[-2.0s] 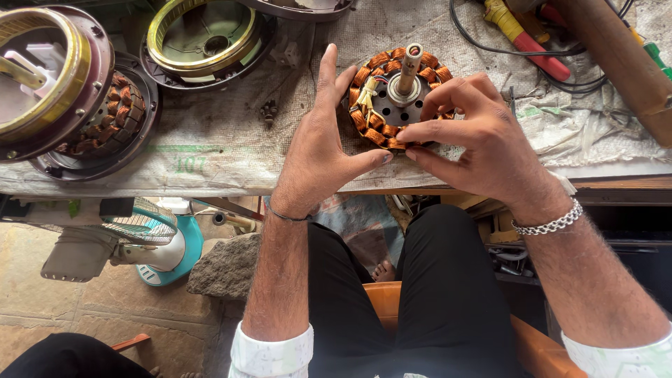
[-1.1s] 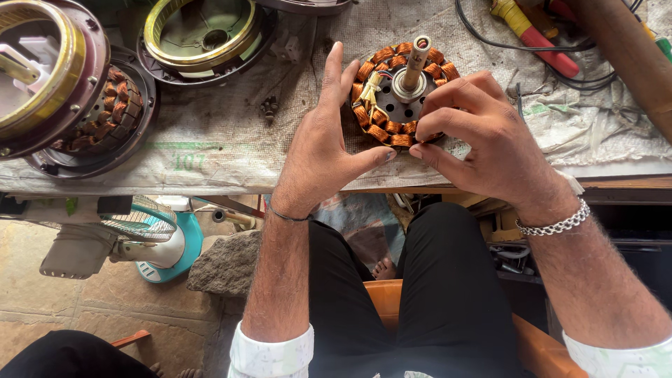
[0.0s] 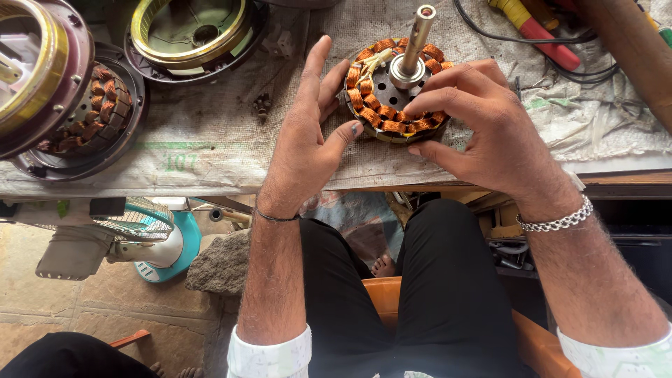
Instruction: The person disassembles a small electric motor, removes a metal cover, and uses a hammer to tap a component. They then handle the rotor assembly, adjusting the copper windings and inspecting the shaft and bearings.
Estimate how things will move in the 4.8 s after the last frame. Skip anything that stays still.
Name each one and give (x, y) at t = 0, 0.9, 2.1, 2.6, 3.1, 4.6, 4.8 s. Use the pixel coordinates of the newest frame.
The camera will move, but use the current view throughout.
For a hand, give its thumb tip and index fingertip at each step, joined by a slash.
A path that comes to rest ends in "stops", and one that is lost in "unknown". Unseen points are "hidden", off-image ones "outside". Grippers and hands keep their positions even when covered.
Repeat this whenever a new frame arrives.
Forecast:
copper-wound motor stator with shaft: (400, 89) (420, 95) (421, 105) (419, 97) (414, 96) (412, 85) (415, 101)
left hand: (361, 125)/(325, 40) (384, 111)/(390, 67) (372, 128)/(380, 81) (372, 118)/(377, 73) (370, 119)/(373, 70) (356, 105)/(369, 57) (360, 109)/(377, 63)
right hand: (415, 155)/(412, 114) (405, 127)/(415, 74) (413, 141)/(432, 87) (413, 135)/(446, 74) (425, 87)/(424, 67) (427, 114)/(440, 70) (424, 128)/(437, 81)

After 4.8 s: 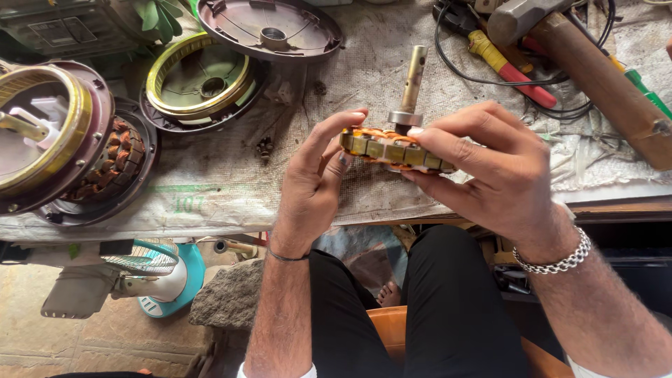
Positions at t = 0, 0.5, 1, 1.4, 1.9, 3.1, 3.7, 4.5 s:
left hand: (351, 154)/(363, 116) (369, 168)/(367, 131) (369, 169)/(368, 133) (370, 165)/(369, 131) (370, 165)/(369, 129) (366, 153)/(361, 120) (360, 154)/(353, 114) (374, 172)/(373, 131)
right hand: (409, 172)/(416, 135) (395, 184)/(392, 136) (385, 152)/(384, 141) (384, 137)/(380, 135) (387, 135)/(384, 133) (413, 131)/(407, 124) (408, 161)/(412, 125) (404, 181)/(407, 136)

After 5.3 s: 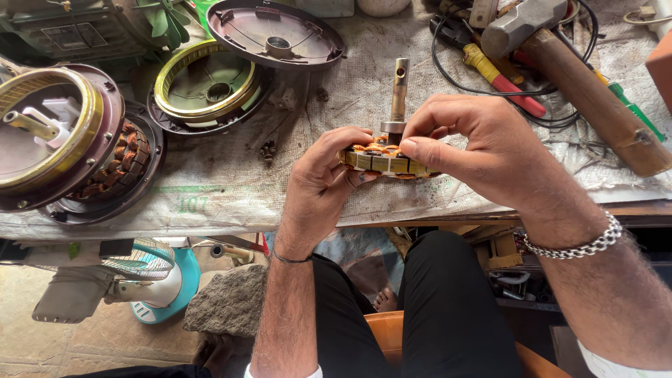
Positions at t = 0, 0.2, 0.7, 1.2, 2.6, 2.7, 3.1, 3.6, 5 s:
copper-wound motor stator with shaft: (395, 158) (395, 159) (397, 156) (396, 155) (395, 142) (393, 147) (391, 158) stops
left hand: (371, 175)/(371, 140) (372, 175)/(371, 139) (373, 172)/(373, 137) (372, 173)/(371, 137) (361, 160)/(365, 125) (371, 168)/(368, 129) (372, 174)/(369, 138) stops
right hand: (408, 154)/(406, 148) (410, 150)/(406, 147) (421, 137)/(411, 137) (442, 154)/(430, 144) (412, 160)/(411, 122) (410, 167)/(407, 128) (417, 167)/(405, 149) (412, 171)/(410, 150) (414, 163)/(404, 149)

